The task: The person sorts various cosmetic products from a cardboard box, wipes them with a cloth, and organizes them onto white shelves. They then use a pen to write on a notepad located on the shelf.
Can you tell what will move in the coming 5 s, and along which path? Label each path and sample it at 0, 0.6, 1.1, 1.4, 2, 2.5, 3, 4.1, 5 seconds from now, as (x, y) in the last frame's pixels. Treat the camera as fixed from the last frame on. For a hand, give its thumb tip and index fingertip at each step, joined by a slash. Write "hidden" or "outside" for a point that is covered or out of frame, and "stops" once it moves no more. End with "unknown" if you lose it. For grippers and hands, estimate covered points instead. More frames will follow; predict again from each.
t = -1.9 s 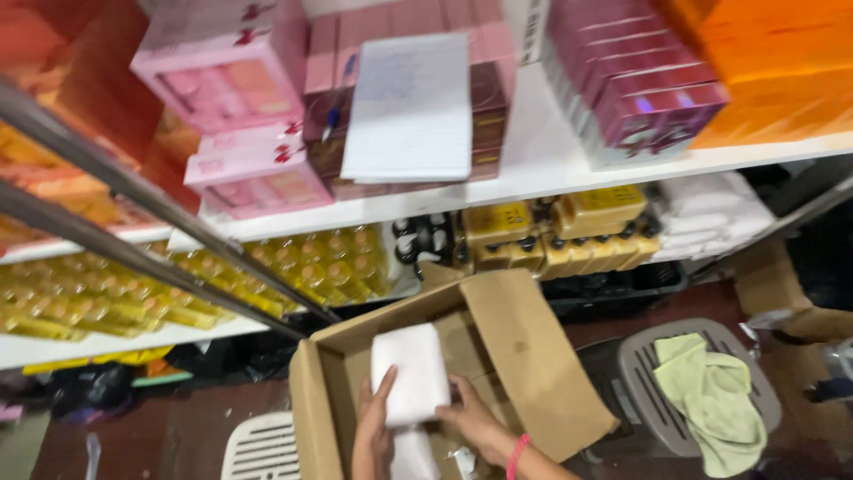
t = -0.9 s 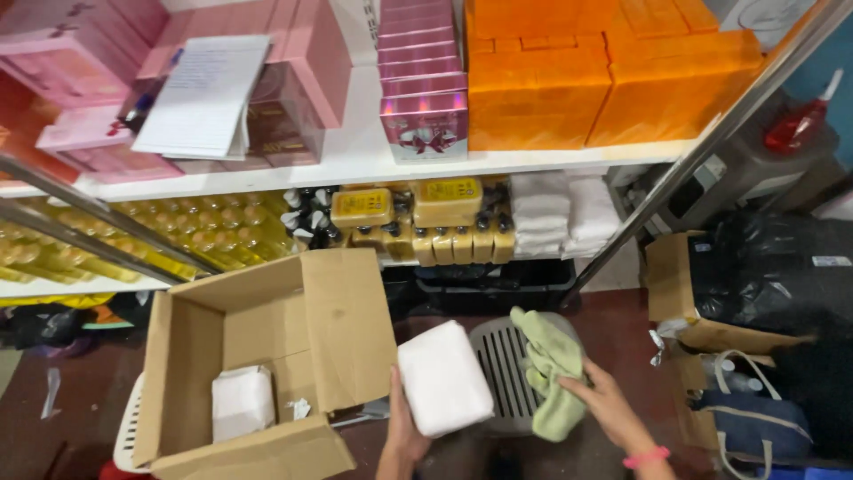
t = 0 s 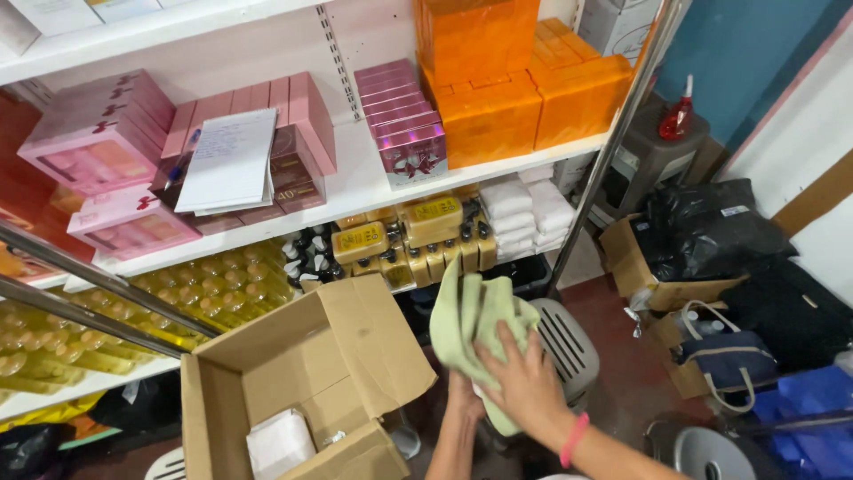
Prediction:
white wrapped package: (482, 387) (497, 357) (476, 335) (550, 303) (661, 226) (604, 191) (600, 209) hidden hidden
light green cloth: (480, 333) (526, 340) (549, 388) (559, 462) stops
left hand: (453, 342)/(483, 329) (478, 338)/(499, 334) (452, 322)/(461, 320) (525, 285)/(523, 290) (608, 240)/(594, 237) (573, 227)/(558, 202) (589, 226)/(567, 183) (576, 241)/(557, 204) (511, 433)/(478, 403)
right hand: (483, 379)/(479, 335) (517, 328)/(516, 316) (529, 390)/(553, 352) (589, 280)/(572, 283) (683, 208)/(659, 216) (610, 172)/(603, 172) (601, 188)/(599, 192) (604, 195)/(595, 184) (540, 467)/(516, 439)

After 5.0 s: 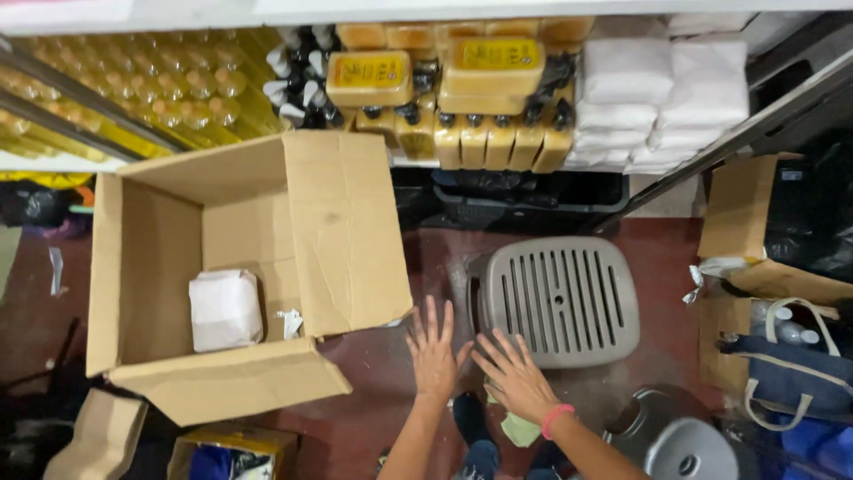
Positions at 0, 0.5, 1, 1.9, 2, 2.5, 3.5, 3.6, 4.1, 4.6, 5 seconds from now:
white wrapped package: (225, 309) (225, 309) (225, 309) (225, 309) (225, 309) (225, 309) (265, 267) (266, 264) (270, 265) (238, 216) (143, 160)
light green cloth: (517, 421) (517, 421) (506, 371) (450, 372) (447, 387) (466, 435) (234, 206) (244, 201) (245, 203) outside outside
left hand: (472, 343)/(447, 301) (500, 398)/(478, 364) (505, 390)/(494, 364) (484, 372)/(486, 346) (482, 372)/(484, 343) (514, 438)/(496, 349) (267, 246)/(241, 260) (274, 243)/(248, 255) (279, 249)/(273, 237) (228, 199)/(257, 205) (124, 160)/(214, 154)
right hand: (488, 387)/(475, 351) (533, 413)/(516, 390) (511, 372)/(508, 351) (516, 378)/(514, 355) (519, 373)/(522, 348) (488, 319)/(490, 290) (318, 227)/(321, 203) (322, 224)/(322, 205) (334, 212)/(340, 205) (182, 208)/(201, 166) (116, 196)/(132, 161)

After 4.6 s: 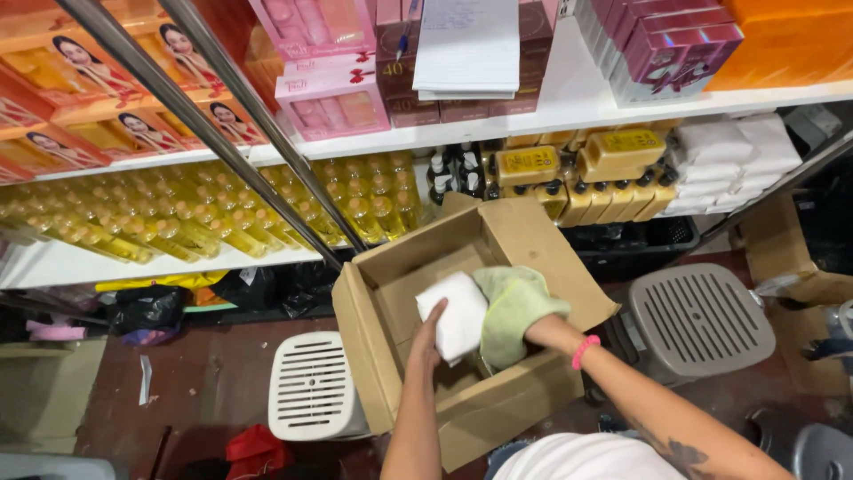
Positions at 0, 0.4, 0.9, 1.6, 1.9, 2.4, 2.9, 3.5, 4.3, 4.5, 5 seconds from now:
white wrapped package: (453, 315) (452, 280) (536, 293) (673, 314) (708, 294) (740, 255) (803, 168) (788, 160) (815, 142) stops
light green cloth: (513, 312) (491, 284) (543, 284) (713, 346) (726, 336) (707, 331) (741, 316) stops
left hand: (445, 302)/(445, 305) (428, 281)/(470, 270) (488, 270)/(509, 257) (646, 274)/(654, 287) (658, 266)/(651, 279) (685, 235)/(670, 252) (777, 155)/(729, 160) (749, 186)/(743, 160) (737, 207)/(737, 173) (721, 208)/(718, 170) (679, 226)/(668, 184)
right hand: (497, 311)/(494, 280) (464, 306)/(465, 282) (510, 304)/(513, 271) (711, 297)/(712, 273) (731, 312)/(728, 301) (721, 305)/(704, 307) (777, 195)/(746, 196) (768, 172)/(778, 178) (741, 190)/(754, 160) (742, 191)/(751, 165) (712, 237)/(733, 206)

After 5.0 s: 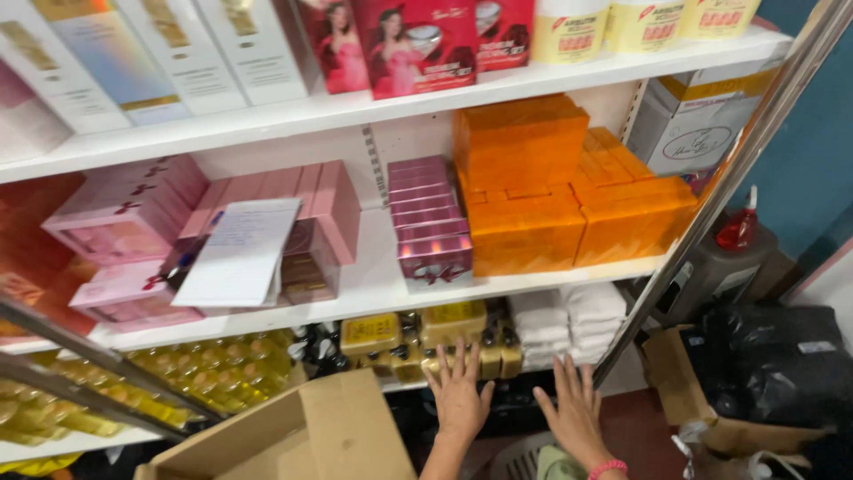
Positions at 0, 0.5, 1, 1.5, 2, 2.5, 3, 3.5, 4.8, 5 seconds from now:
open cardboard box: (287, 437) (317, 469) outside (479, 478) (587, 469) (594, 463) (563, 419) stops
lined spiral notepad: (240, 252) (240, 252) (240, 252) (240, 252) (240, 252) (240, 252) (240, 252) (240, 252) (239, 239) (229, 227)
blue ballpoint pen: (189, 256) (189, 256) (189, 256) (189, 256) (189, 256) (189, 256) (189, 256) hidden (287, 257) (282, 231)
left hand: (491, 387)/(473, 344) outside/(249, 477) outside outside (487, 477)/(459, 447) outside/(453, 436) (255, 347)/(250, 331) (212, 247)/(204, 242) (213, 273)/(212, 259) (208, 258)/(205, 246)
right hand: (535, 391)/(552, 355) outside/(408, 473) outside outside outside outside/(698, 474) (553, 432)/(566, 407) (259, 347)/(267, 322) (262, 241)/(281, 221) (266, 224)/(270, 192)

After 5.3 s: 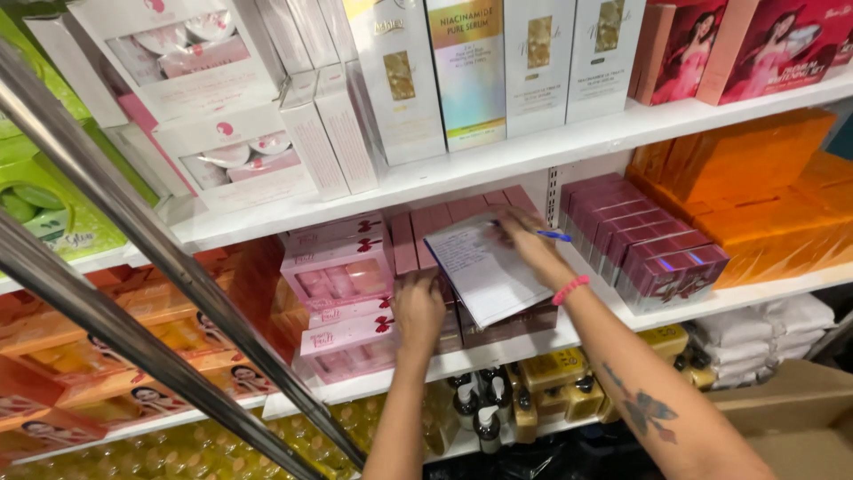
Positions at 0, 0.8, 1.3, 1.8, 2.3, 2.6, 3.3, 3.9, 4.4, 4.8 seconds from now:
blue ballpoint pen: (536, 232) (481, 256) (500, 245) (499, 248) (490, 250) stops
left hand: (437, 283)/(434, 272) (439, 279)/(434, 268) (446, 282)/(444, 267) (450, 285)/(452, 270) (447, 283)/(448, 268) stops
right hand: (500, 218)/(495, 220) (440, 253)/(436, 258) (454, 239)/(460, 257) (458, 257)/(483, 273) (452, 258)/(474, 275) stops

